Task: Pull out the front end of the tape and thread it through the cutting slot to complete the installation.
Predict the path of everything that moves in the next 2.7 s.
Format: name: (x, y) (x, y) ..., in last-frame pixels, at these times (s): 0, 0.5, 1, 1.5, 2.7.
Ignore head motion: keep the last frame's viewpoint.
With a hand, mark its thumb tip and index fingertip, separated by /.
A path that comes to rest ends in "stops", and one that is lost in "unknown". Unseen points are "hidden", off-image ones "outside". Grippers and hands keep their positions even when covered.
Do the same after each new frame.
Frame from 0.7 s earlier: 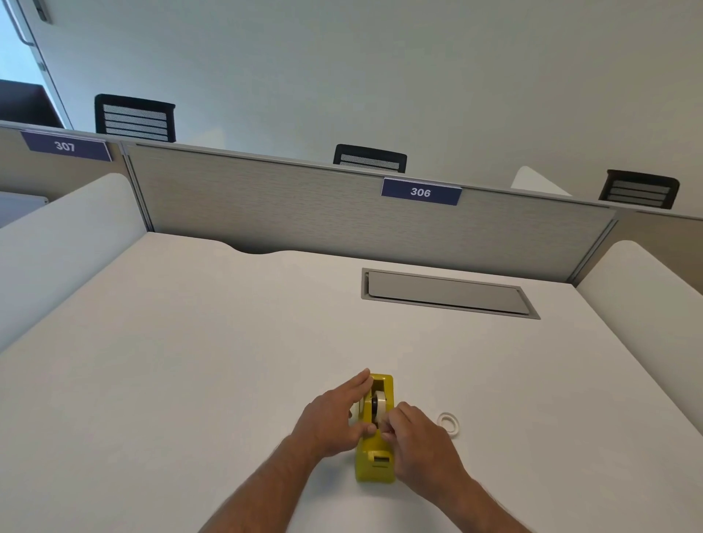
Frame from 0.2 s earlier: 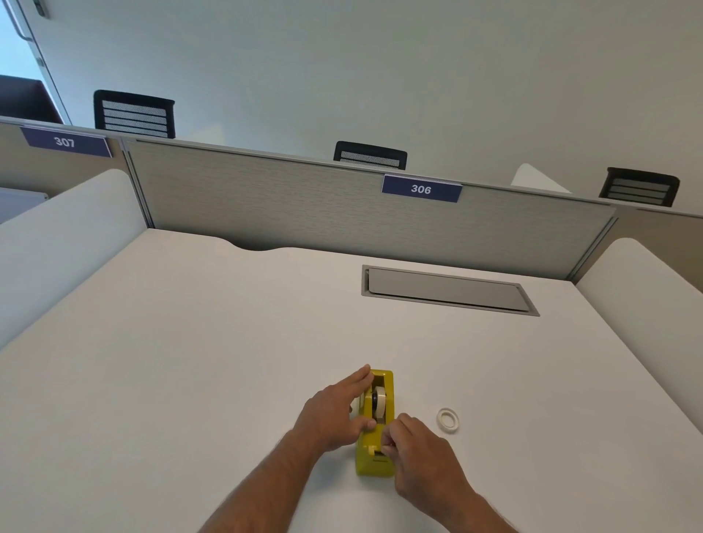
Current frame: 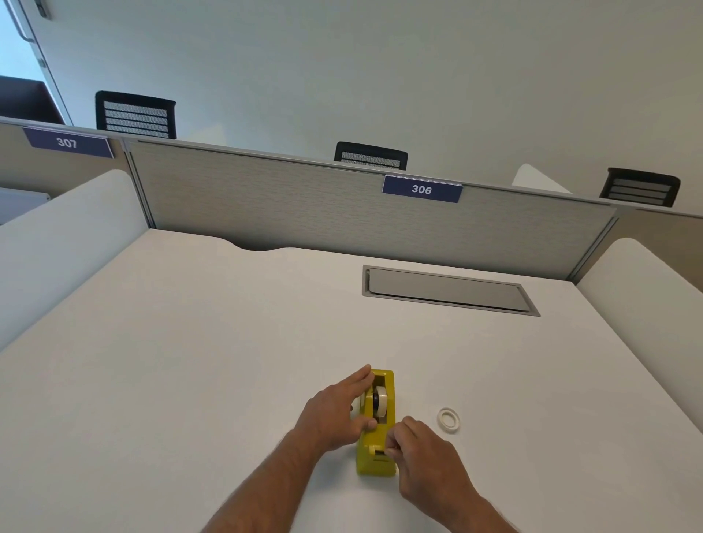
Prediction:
right hand: (386, 449)/(386, 450) (384, 450)/(383, 451) (385, 480)/(390, 473) (380, 486)/(387, 480) (388, 450)/(386, 454)

